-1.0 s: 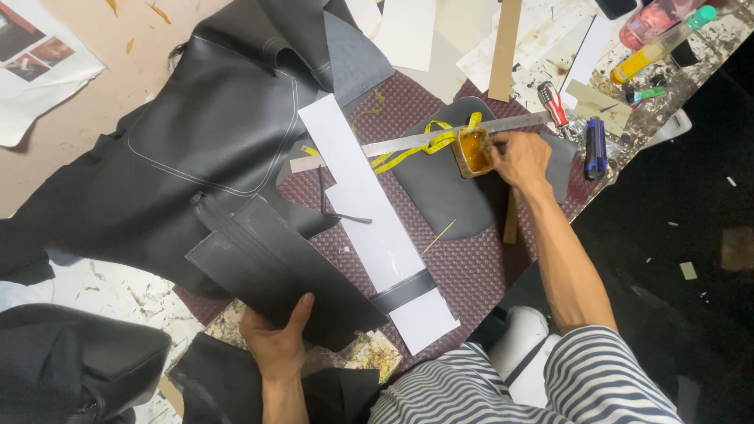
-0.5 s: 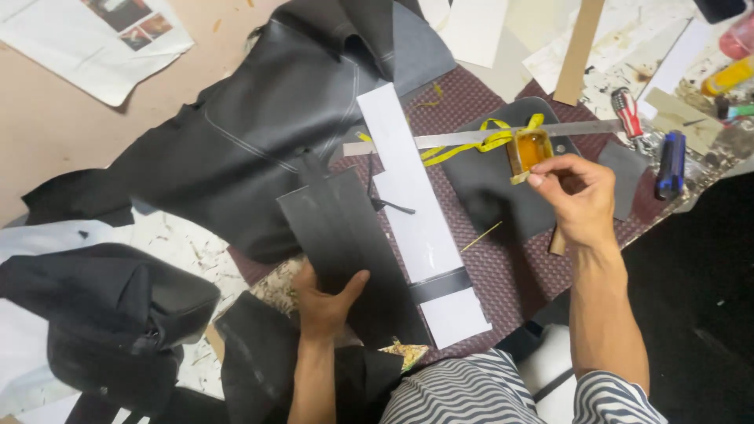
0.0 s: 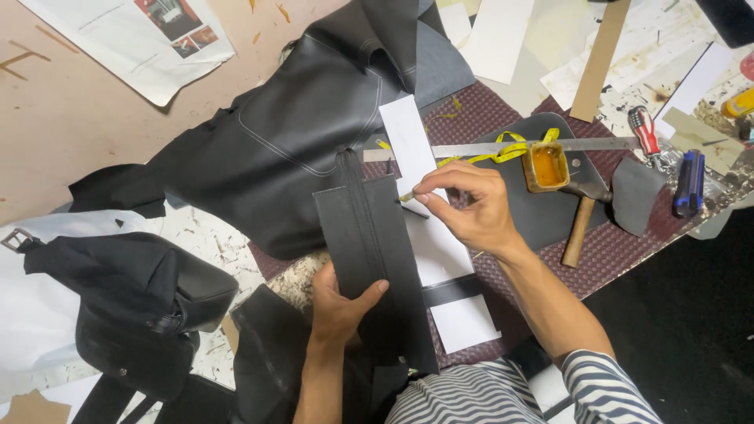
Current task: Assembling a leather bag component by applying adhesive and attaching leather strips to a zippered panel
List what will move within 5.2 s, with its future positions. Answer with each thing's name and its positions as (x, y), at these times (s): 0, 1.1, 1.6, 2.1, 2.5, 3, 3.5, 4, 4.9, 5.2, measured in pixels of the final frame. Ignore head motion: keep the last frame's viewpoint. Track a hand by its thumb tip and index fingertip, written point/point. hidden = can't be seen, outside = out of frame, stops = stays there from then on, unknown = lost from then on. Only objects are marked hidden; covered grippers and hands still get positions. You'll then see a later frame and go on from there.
black zippered leather panel: (375, 269) (373, 272) (373, 274) (373, 277) (372, 277) (368, 273) (364, 270) (360, 268) (353, 257) (359, 259)
small glue applicator: (408, 197) (406, 198) (407, 184) (408, 183) (406, 184) (409, 212) (403, 248) (408, 263) (409, 282) (407, 270)
left hand: (396, 282)/(379, 263) (383, 284)/(373, 265) (383, 284)/(372, 266) (384, 287)/(373, 266) (383, 287)/(370, 262) (379, 281)/(366, 255) (380, 276)/(363, 253) (378, 274)/(359, 254) (369, 265)/(348, 242) (374, 266)/(354, 244)
right hand: (416, 190)/(416, 192) (418, 193)/(415, 199) (423, 184)/(416, 190) (422, 181)/(417, 187) (420, 183)/(414, 189) (424, 209)/(420, 218) (413, 242)/(411, 255) (421, 262)/(417, 273) (423, 279)/(418, 289) (411, 265)/(415, 269)

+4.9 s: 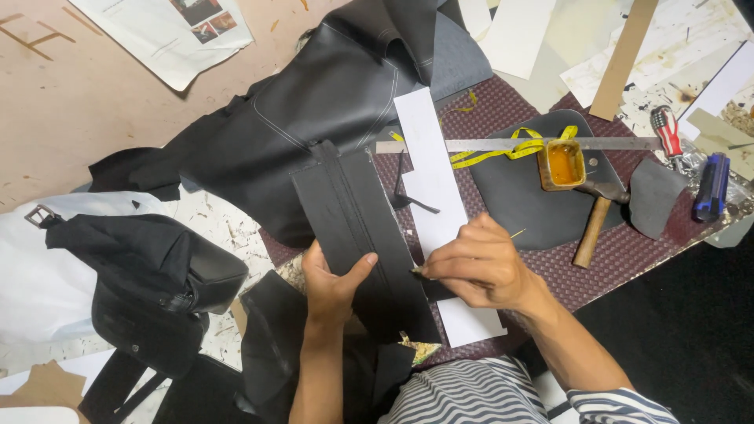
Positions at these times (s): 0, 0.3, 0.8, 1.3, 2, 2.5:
black zippered leather panel: (362, 245) (368, 247) (362, 247) (352, 242) (347, 238) (357, 236)
small glue applicator: (417, 271) (416, 259) (413, 265) (577, 155) (584, 187) (441, 252)
left hand: (378, 253)/(358, 230) (383, 255)/(363, 232) (377, 252)/(357, 228) (360, 266)/(341, 230) (352, 261)/(333, 234) (377, 259)/(358, 233)
right hand: (431, 268)/(425, 278) (420, 254)/(424, 258) (431, 277)/(422, 279) (589, 153)/(584, 146) (600, 182)/(588, 180) (451, 250)/(452, 251)

